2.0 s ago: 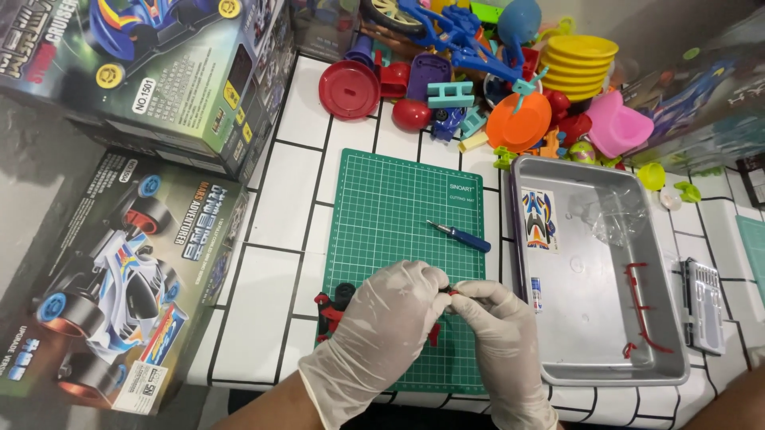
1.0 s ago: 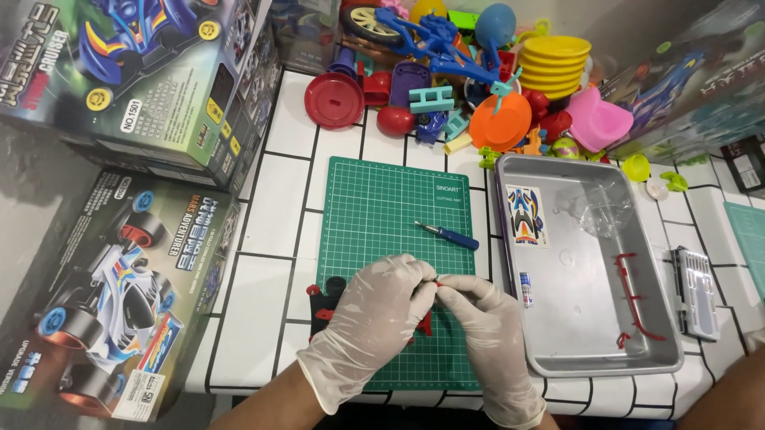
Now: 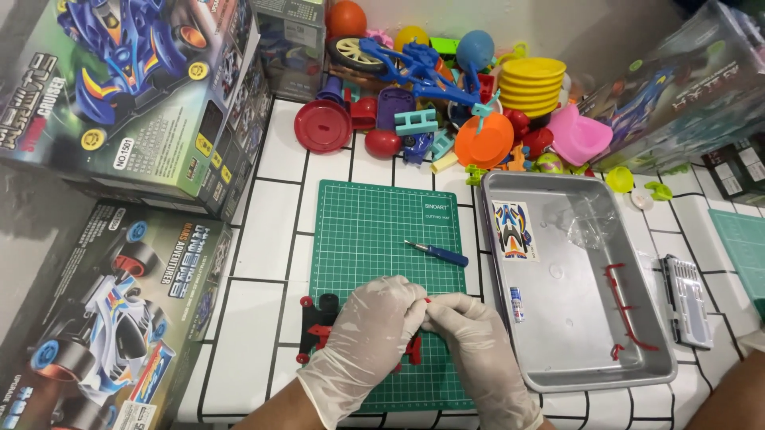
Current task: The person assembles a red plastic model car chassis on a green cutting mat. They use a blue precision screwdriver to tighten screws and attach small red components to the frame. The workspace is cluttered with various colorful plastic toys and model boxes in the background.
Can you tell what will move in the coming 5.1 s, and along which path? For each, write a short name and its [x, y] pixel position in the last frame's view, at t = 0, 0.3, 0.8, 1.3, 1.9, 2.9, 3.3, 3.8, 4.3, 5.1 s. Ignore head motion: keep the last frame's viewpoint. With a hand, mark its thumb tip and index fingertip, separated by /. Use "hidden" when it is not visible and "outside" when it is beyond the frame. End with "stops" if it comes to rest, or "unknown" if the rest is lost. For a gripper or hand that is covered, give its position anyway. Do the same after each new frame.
red and black model car chassis: [327, 327] [331, 322] [332, 315] [331, 315] [338, 318] [336, 321] [328, 312] [336, 319] [332, 331] [331, 349]
small red roller: [427, 301] [424, 296] [439, 321] [438, 321] [450, 295] [445, 297] [444, 288] [437, 304] [436, 311] [432, 314]
left hand: [422, 300]/[423, 301] [418, 301]/[422, 308] [410, 295]/[419, 295] [409, 298]/[418, 296] [445, 297]/[447, 289] [441, 299]/[446, 302] [420, 280]/[418, 276] [424, 308]/[411, 301] [421, 305]/[424, 301] [416, 317]/[413, 319]
right hand: [429, 305]/[424, 311] [430, 296]/[423, 302] [448, 269]/[446, 240] [438, 329]/[435, 312] [453, 298]/[442, 301] [448, 304]/[445, 295] [446, 293]/[442, 286] [439, 307]/[436, 298] [439, 314]/[439, 307] [433, 319]/[438, 309]

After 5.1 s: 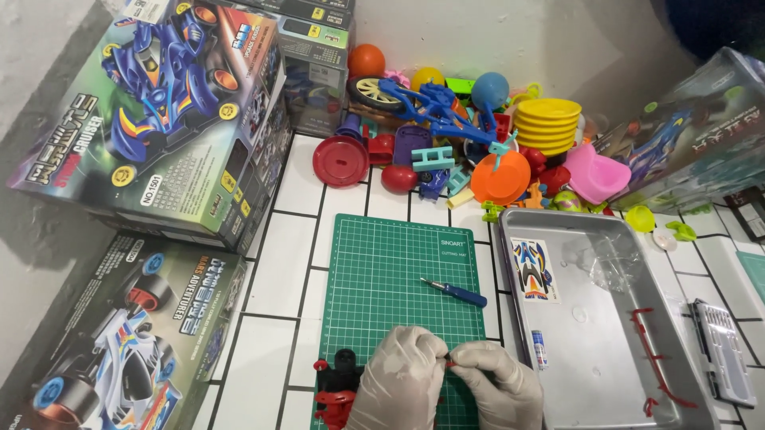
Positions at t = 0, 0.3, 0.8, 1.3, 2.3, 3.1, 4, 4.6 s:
red and black model car chassis: [341, 397] [340, 400] [341, 401] [341, 401] [339, 387] [338, 370] stops
small red roller: [449, 363] [448, 367] [450, 364] [452, 367] [448, 363] [440, 342] [435, 332] [437, 331]
blue precision screwdriver: [457, 293] [457, 293] [457, 293] [457, 293] [457, 293] [457, 293] [479, 348] [467, 343]
left hand: [430, 363]/[428, 366] [430, 366]/[423, 377] [430, 361]/[421, 369] [438, 359]/[439, 356] [438, 367]/[442, 356] [431, 349]/[434, 340] [435, 337]/[426, 340] [432, 342]/[432, 336]
right hand: [451, 368]/[456, 358] [449, 372]/[454, 359] [450, 373]/[455, 361] [455, 376]/[457, 363] [451, 371]/[452, 359] [455, 362]/[457, 338] [492, 361]/[492, 329] [487, 354]/[473, 329]

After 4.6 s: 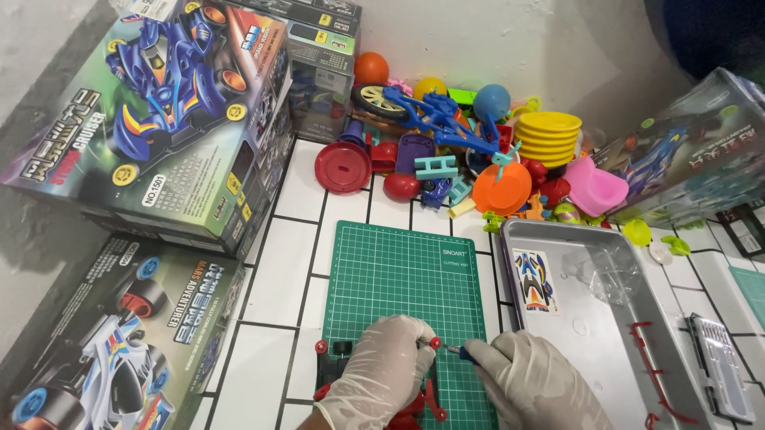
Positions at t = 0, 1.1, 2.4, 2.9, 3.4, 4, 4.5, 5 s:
blue precision screwdriver: [467, 355] [465, 350] [464, 338] [467, 342] [464, 340] [465, 340] [460, 347] hidden
left hand: [430, 353]/[429, 348] [435, 346]/[428, 361] [428, 348]/[428, 360] [429, 348]/[431, 356] [424, 353]/[427, 364] [426, 350]/[431, 364] [421, 351]/[423, 367] [440, 352]/[438, 368]
right hand: [487, 367]/[472, 340] [492, 365]/[477, 351] [455, 349]/[486, 339] [460, 356]/[477, 331] [461, 352]/[477, 337] [456, 349]/[484, 343] [461, 360]/[465, 338] [437, 355]/[462, 355]

